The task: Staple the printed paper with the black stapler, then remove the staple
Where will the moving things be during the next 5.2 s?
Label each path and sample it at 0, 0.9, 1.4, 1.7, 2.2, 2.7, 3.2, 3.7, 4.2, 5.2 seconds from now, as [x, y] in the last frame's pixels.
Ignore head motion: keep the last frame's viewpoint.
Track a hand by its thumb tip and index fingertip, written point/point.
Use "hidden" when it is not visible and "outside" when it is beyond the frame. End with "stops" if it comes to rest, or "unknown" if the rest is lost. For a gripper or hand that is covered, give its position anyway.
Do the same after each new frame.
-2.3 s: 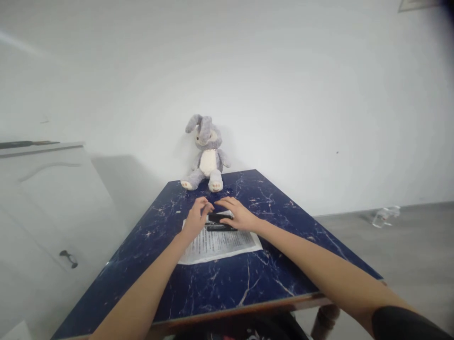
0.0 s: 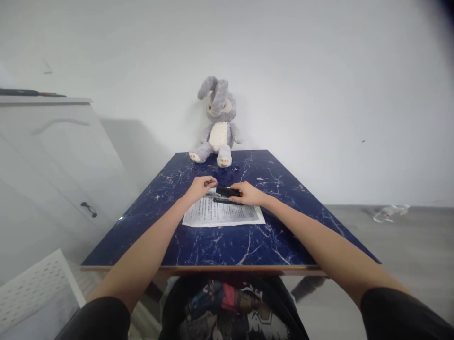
black stapler: [228, 195] [225, 195] [225, 196] [224, 197] [224, 196] [226, 196] [226, 195] [230, 200] [281, 205] [256, 182]
printed paper: [223, 211] [223, 211] [223, 211] [223, 211] [223, 211] [223, 211] [223, 211] [225, 213] [267, 222] [261, 199]
left hand: [215, 184]/[217, 185] [214, 194]/[216, 192] [215, 197]/[215, 197] [214, 198]/[215, 196] [214, 198]/[215, 197] [205, 199]/[207, 196] [220, 202]/[221, 193] [212, 186]/[212, 186] [215, 185]/[216, 188] [206, 177]/[208, 180]
right hand: [229, 199]/[232, 197] [229, 200]/[231, 198] [229, 200]/[231, 198] [229, 200]/[231, 197] [229, 200]/[231, 198] [229, 200]/[232, 197] [228, 199]/[229, 196] [235, 206]/[232, 199] [287, 206]/[281, 193] [256, 183]/[251, 177]

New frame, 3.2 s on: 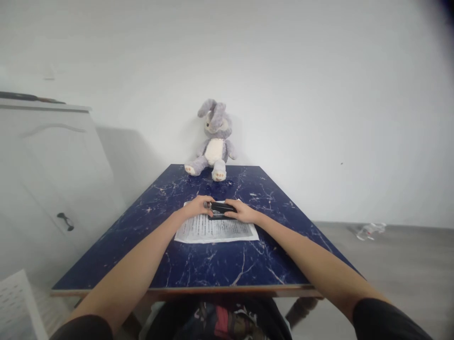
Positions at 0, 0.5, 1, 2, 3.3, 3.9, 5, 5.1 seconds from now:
black stapler: [222, 211] [227, 215] [276, 221] [252, 198] [234, 227] [231, 223] [249, 192] [251, 193]
printed paper: [216, 225] [220, 229] [260, 239] [255, 216] [220, 236] [217, 230] [220, 221] [220, 221]
left hand: [215, 218]/[216, 208] [208, 201]/[208, 200] [211, 200]/[211, 203] [203, 191]/[204, 194] [201, 200]/[205, 201] [201, 206]/[201, 206] [199, 203]/[209, 202] [199, 201]/[208, 201]
right hand: [224, 215]/[225, 211] [231, 222]/[227, 214] [280, 223]/[274, 209] [251, 199]/[245, 193] [235, 233]/[240, 228] [229, 235]/[229, 225] [247, 194]/[246, 191] [250, 194]/[248, 192]

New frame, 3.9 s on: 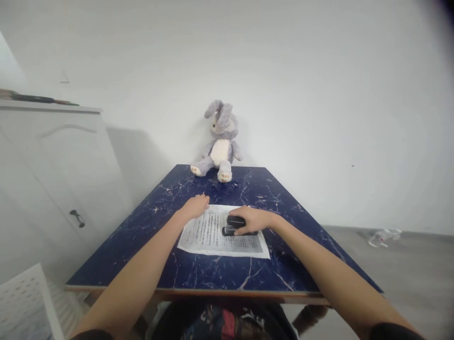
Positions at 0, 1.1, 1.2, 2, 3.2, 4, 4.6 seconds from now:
black stapler: [238, 226] [256, 194] [258, 195] [257, 202] [235, 214] stops
printed paper: [224, 231] [220, 223] stops
left hand: [207, 207]/[207, 207] [205, 204]/[215, 203] [206, 202]/[214, 202] [212, 202]/[211, 198] [217, 207]/[220, 204] stops
right hand: [236, 237]/[236, 227] [254, 196]/[253, 192] [257, 196]/[255, 193] [262, 207]/[259, 205] [235, 219]/[235, 213] [235, 219]/[235, 212] [233, 220]/[232, 210]

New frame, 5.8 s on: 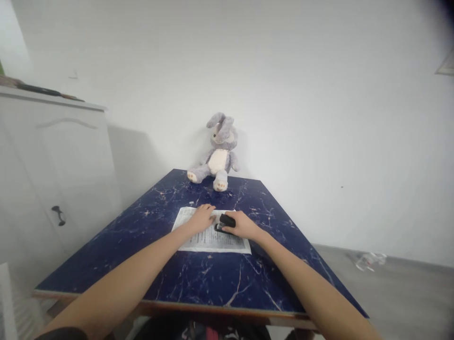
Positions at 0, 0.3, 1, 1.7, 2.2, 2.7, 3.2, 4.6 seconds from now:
black stapler: [227, 224] [239, 211] [253, 219] [250, 226] [250, 230] [254, 229] [253, 225] [224, 222]
left hand: [215, 215]/[217, 210] [213, 213]/[216, 210] [209, 207]/[212, 207] [207, 211]/[209, 213] [208, 212]/[211, 213] [208, 213]/[210, 215] [210, 212]/[212, 211] [204, 190]/[215, 203]
right hand: [223, 230]/[228, 225] [235, 215]/[239, 213] [252, 226]/[252, 222] [245, 231]/[251, 227] [237, 222]/[244, 225] [224, 218]/[234, 224] [257, 234]/[252, 227] [226, 228]/[220, 220]

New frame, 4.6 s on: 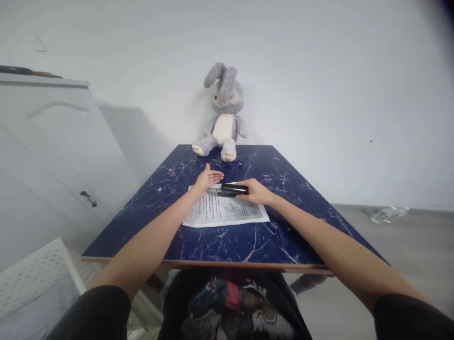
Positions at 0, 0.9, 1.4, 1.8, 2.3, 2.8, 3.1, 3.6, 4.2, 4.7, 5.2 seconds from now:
silver staple strip: hidden [211, 166] [228, 178] [232, 182] [232, 182] [235, 182] stops
left hand: [210, 161]/[223, 173] [212, 164]/[211, 161] [231, 180]/[228, 172] [234, 184]/[231, 176] [234, 184]/[230, 176] [235, 187]/[232, 178] [235, 187]/[234, 180] [235, 182]/[235, 180] stops
right hand: [237, 197]/[230, 189] [239, 192]/[241, 191] [236, 184]/[235, 175] [236, 185]/[233, 184] [236, 186]/[233, 183] [237, 184]/[233, 182] stops

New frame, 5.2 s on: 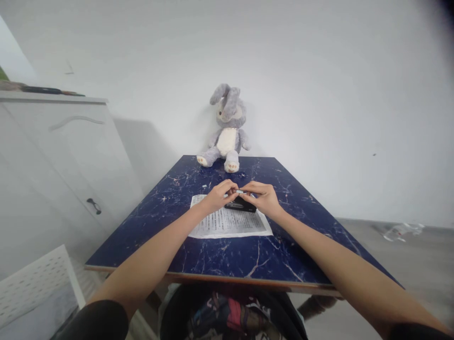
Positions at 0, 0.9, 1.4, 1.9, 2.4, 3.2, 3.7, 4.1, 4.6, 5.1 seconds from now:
silver staple strip: [240, 191] [240, 191] [241, 192] [264, 183] [266, 191] stops
left hand: [238, 193]/[238, 192] [237, 194]/[238, 192] [236, 193]/[237, 194] [210, 186]/[212, 183] [202, 192]/[207, 190] [217, 186]/[221, 182] [221, 188]/[222, 186] [225, 200]/[226, 199] [225, 203]/[225, 201] [225, 203]/[225, 202]
right hand: [241, 194]/[239, 191] [241, 194]/[238, 191] [245, 192]/[241, 194] [265, 183]/[265, 182] [268, 187]/[271, 187] [239, 203]/[238, 200] [239, 204]/[241, 204] stops

